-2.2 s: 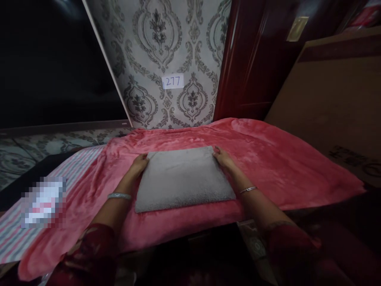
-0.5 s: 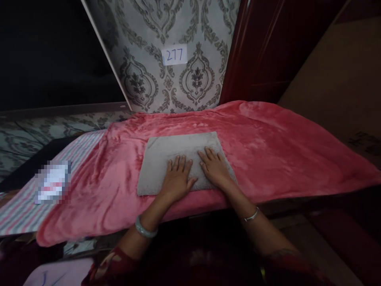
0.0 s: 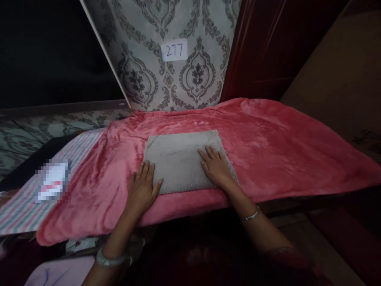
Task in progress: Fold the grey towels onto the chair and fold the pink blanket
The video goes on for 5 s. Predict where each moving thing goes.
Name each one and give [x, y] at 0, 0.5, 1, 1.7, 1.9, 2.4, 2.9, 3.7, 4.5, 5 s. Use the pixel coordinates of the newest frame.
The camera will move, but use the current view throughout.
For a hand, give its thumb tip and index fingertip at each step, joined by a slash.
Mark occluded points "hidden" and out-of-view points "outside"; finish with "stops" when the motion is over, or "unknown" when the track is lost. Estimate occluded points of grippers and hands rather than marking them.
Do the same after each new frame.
left hand: [159, 179]/[153, 165] [210, 171]/[208, 155] [198, 175]/[191, 160] [177, 146]/[175, 136] [182, 143]/[178, 135] [164, 142]/[159, 137] [163, 146]/[158, 136] [163, 182]/[164, 165] [146, 176]/[148, 166] [146, 170]/[140, 160]
right hand: [202, 161]/[199, 151] [220, 164]/[214, 154] [220, 165]/[214, 155] [209, 137]/[205, 125] [197, 139]/[197, 133] [197, 141]/[198, 135] [198, 141]/[199, 135] [202, 166]/[201, 154] [211, 166]/[211, 155] [222, 160]/[223, 148]

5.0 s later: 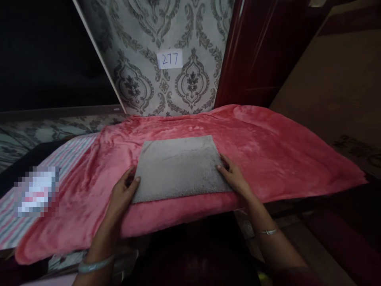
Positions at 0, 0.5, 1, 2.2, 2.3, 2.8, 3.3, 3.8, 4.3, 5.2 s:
folded grey towel: [180, 168] [179, 168] [180, 169] [175, 162] stops
left hand: [141, 176]/[135, 166] [140, 169]/[139, 159] [139, 185]/[145, 167] [143, 142]/[143, 145] [145, 147]/[144, 148] [144, 150]/[141, 146] [170, 161]/[165, 149] [167, 158]/[159, 148] [206, 151]/[205, 142] [155, 144]/[151, 137]
right hand: [217, 165]/[218, 153] [218, 162]/[216, 151] [222, 175]/[217, 157] [206, 139]/[204, 144] [207, 143]/[203, 146] [207, 147]/[209, 141] [187, 157]/[190, 145] [201, 140]/[203, 132] [221, 140]/[216, 134] [216, 129]/[212, 124]

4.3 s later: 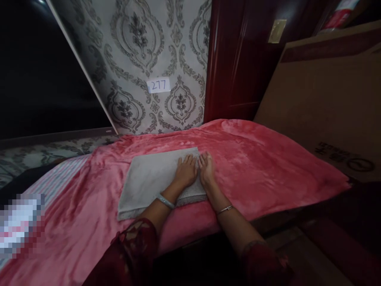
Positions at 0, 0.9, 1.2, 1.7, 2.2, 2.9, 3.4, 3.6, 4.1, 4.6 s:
folded grey towel: [165, 180] [165, 180] [165, 180] [165, 180] [165, 180] [165, 180] [165, 180] [165, 183] [164, 182] [168, 188]
left hand: [197, 168]/[197, 159] [147, 164]/[143, 157] [180, 161]/[180, 153] [153, 166]/[150, 159] [186, 189]/[185, 173] [140, 207]/[136, 193] [128, 188]/[125, 182] [134, 184]/[129, 176] [132, 182]/[133, 167] [139, 164]/[143, 155]
right hand: [211, 156]/[206, 151] [205, 146]/[201, 141] [202, 147]/[198, 143] [203, 148]/[200, 146] [198, 146]/[198, 143] [196, 159]/[195, 153] [206, 164]/[207, 159] [202, 167]/[204, 161] [197, 165]/[195, 155] [201, 184]/[207, 168]

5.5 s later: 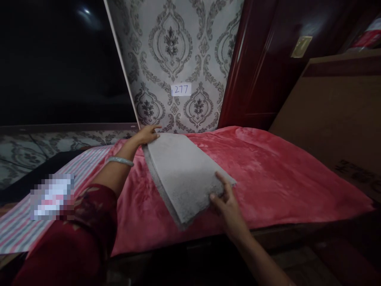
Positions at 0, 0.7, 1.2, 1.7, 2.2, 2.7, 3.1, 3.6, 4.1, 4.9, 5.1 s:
folded grey towel: [184, 175] [182, 184] [183, 176] [185, 182] stops
left hand: [158, 138]/[160, 130] [157, 165]/[147, 156] [159, 155]/[157, 144] unknown
right hand: [208, 195]/[214, 175] [205, 170]/[207, 162] [205, 165]/[204, 153] [209, 176]/[208, 166] [169, 164]/[165, 155] [166, 162]/[164, 154] [166, 160]/[164, 153] [162, 149]/[165, 153] [160, 153]/[164, 154] [189, 168]/[187, 159] [188, 170]/[184, 162]

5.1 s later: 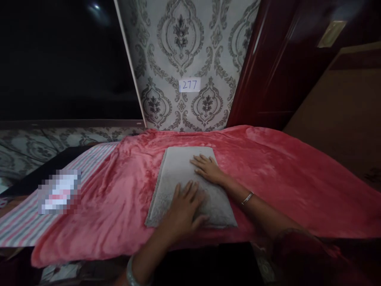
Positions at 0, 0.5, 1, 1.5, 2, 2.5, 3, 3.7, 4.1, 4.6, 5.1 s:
left hand: [200, 214]/[203, 192] [203, 230]/[213, 202] [189, 218]/[190, 197] [182, 218]/[183, 195] [174, 213]/[175, 202] [172, 212]/[174, 204] [171, 210]/[173, 204] [203, 227]/[208, 206] [202, 225]/[209, 205] [231, 234]/[235, 211] [221, 236]/[231, 221]
right hand: [194, 170]/[190, 161] [198, 154]/[197, 148] [180, 168]/[174, 160] [176, 157]/[174, 150] [167, 180]/[160, 173] [172, 158]/[169, 152] [176, 162]/[172, 154] [199, 155]/[196, 149] [202, 153]/[201, 146] [202, 172]/[196, 162] [202, 173]/[196, 163]

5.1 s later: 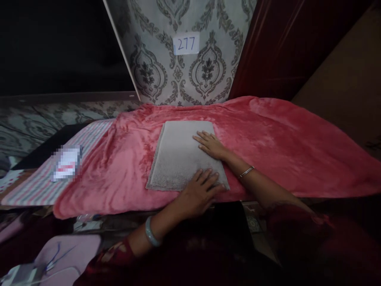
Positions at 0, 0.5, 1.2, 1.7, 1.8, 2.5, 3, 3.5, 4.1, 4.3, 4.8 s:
left hand: [212, 197]/[222, 185] [171, 190]/[179, 183] [164, 187]/[168, 181] [163, 187]/[167, 182] [162, 186]/[166, 182] [194, 189]/[202, 179] [191, 191]/[201, 180] [185, 190]/[195, 180] [181, 135]/[182, 128] [180, 130]/[179, 124] [190, 136]/[194, 130]
right hand: [198, 146]/[192, 137] [188, 158]/[180, 149] [169, 176]/[157, 169] [169, 134]/[166, 128] [170, 131]/[168, 126] [191, 167]/[181, 159] [192, 128]/[191, 123] [179, 162]/[171, 153] [172, 184]/[159, 171] [173, 183]/[159, 171] [173, 186]/[160, 174]

